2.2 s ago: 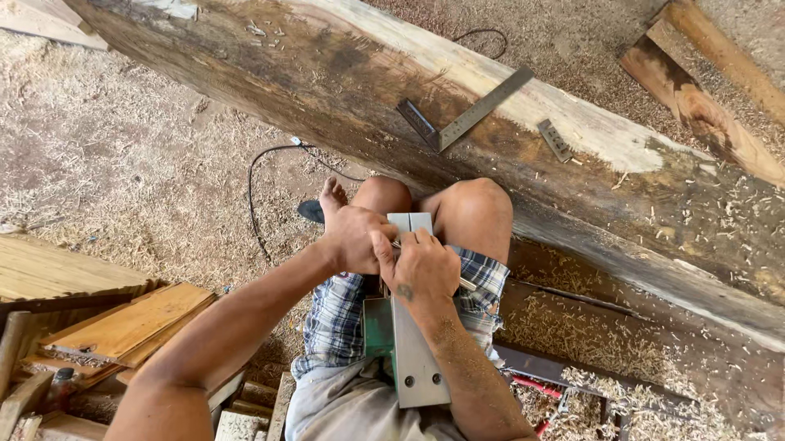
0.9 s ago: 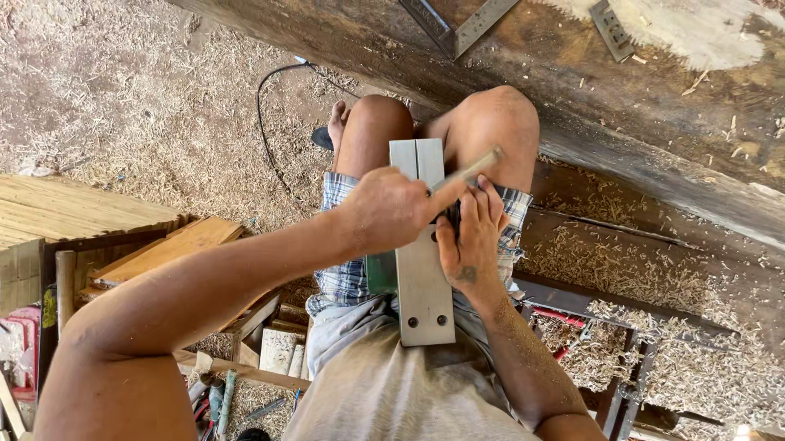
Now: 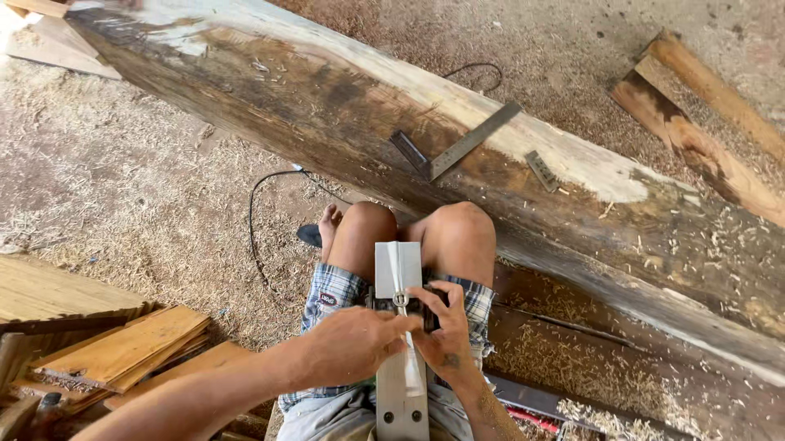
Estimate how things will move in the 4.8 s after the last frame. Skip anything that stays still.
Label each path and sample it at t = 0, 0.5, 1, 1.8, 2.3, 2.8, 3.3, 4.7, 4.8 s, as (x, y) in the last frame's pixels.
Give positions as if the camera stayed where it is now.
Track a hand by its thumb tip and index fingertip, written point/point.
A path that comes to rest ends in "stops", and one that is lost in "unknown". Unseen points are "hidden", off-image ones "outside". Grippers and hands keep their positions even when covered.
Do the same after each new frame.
left hand: (404, 354)/(417, 313) (400, 324)/(416, 288) (393, 332)/(394, 298) (399, 315)/(409, 284) (402, 314)/(416, 294) (391, 304)/(405, 281) (400, 307)/(408, 291) (404, 321)/(408, 286) (407, 332)/(410, 298)
right hand: (407, 323)/(415, 291) (396, 316)/(394, 295) (400, 309)/(397, 289) (398, 314)/(397, 294) (406, 313)/(401, 294) stops

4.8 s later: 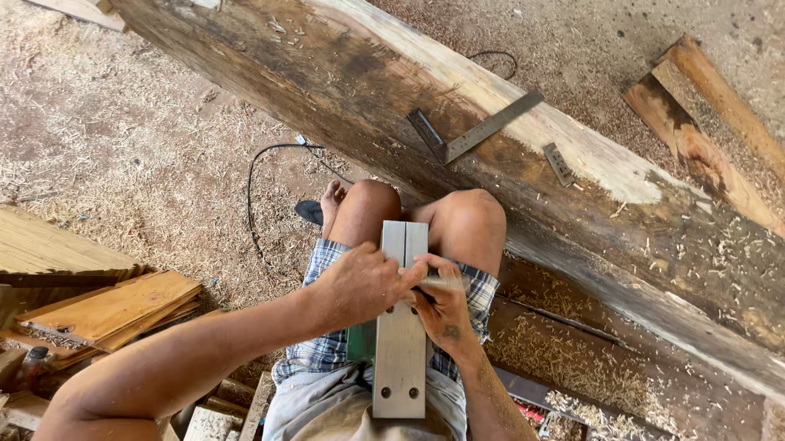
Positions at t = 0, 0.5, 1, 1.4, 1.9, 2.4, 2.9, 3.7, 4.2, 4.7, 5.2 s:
metal T-handle socket wrench: (410, 282) (417, 294) (414, 284) (409, 289) (415, 278) (403, 289) (404, 287) (359, 93) (364, 89) stops
left hand: (407, 314)/(412, 282) (419, 306)/(417, 283) (409, 306)/(415, 265) (408, 312)/(421, 283) (421, 299)/(420, 258) (404, 298)/(396, 284) (404, 296)/(396, 279) (385, 89)/(372, 89) unknown
right hand: (404, 294)/(401, 275) (405, 296)/(409, 278) (406, 295)/(403, 278) (411, 289)/(405, 276) (409, 296)/(403, 277) (395, 298)/(408, 258) (392, 297)/(401, 278) (417, 275)/(427, 257) (439, 294)/(439, 270) (441, 293)/(438, 272) (430, 286)/(429, 267)

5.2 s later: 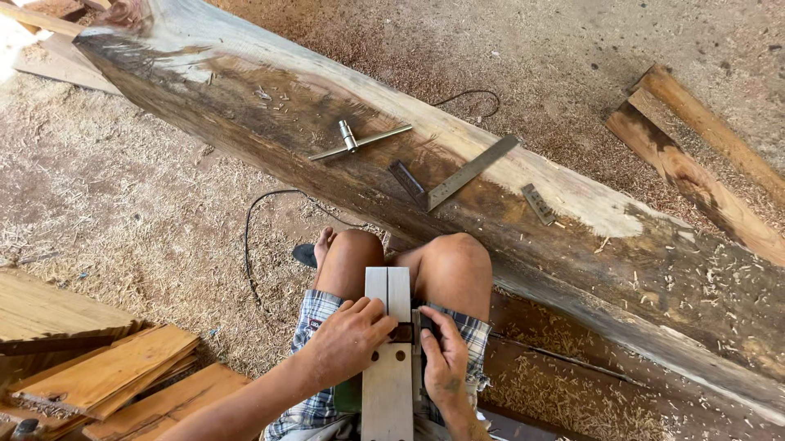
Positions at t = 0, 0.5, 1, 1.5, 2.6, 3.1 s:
left hand: (383, 342)/(381, 333) (393, 333)/(379, 321) (392, 332)/(377, 323) (399, 333)/(381, 322) (398, 337)/(383, 326) (376, 244)/(364, 242)

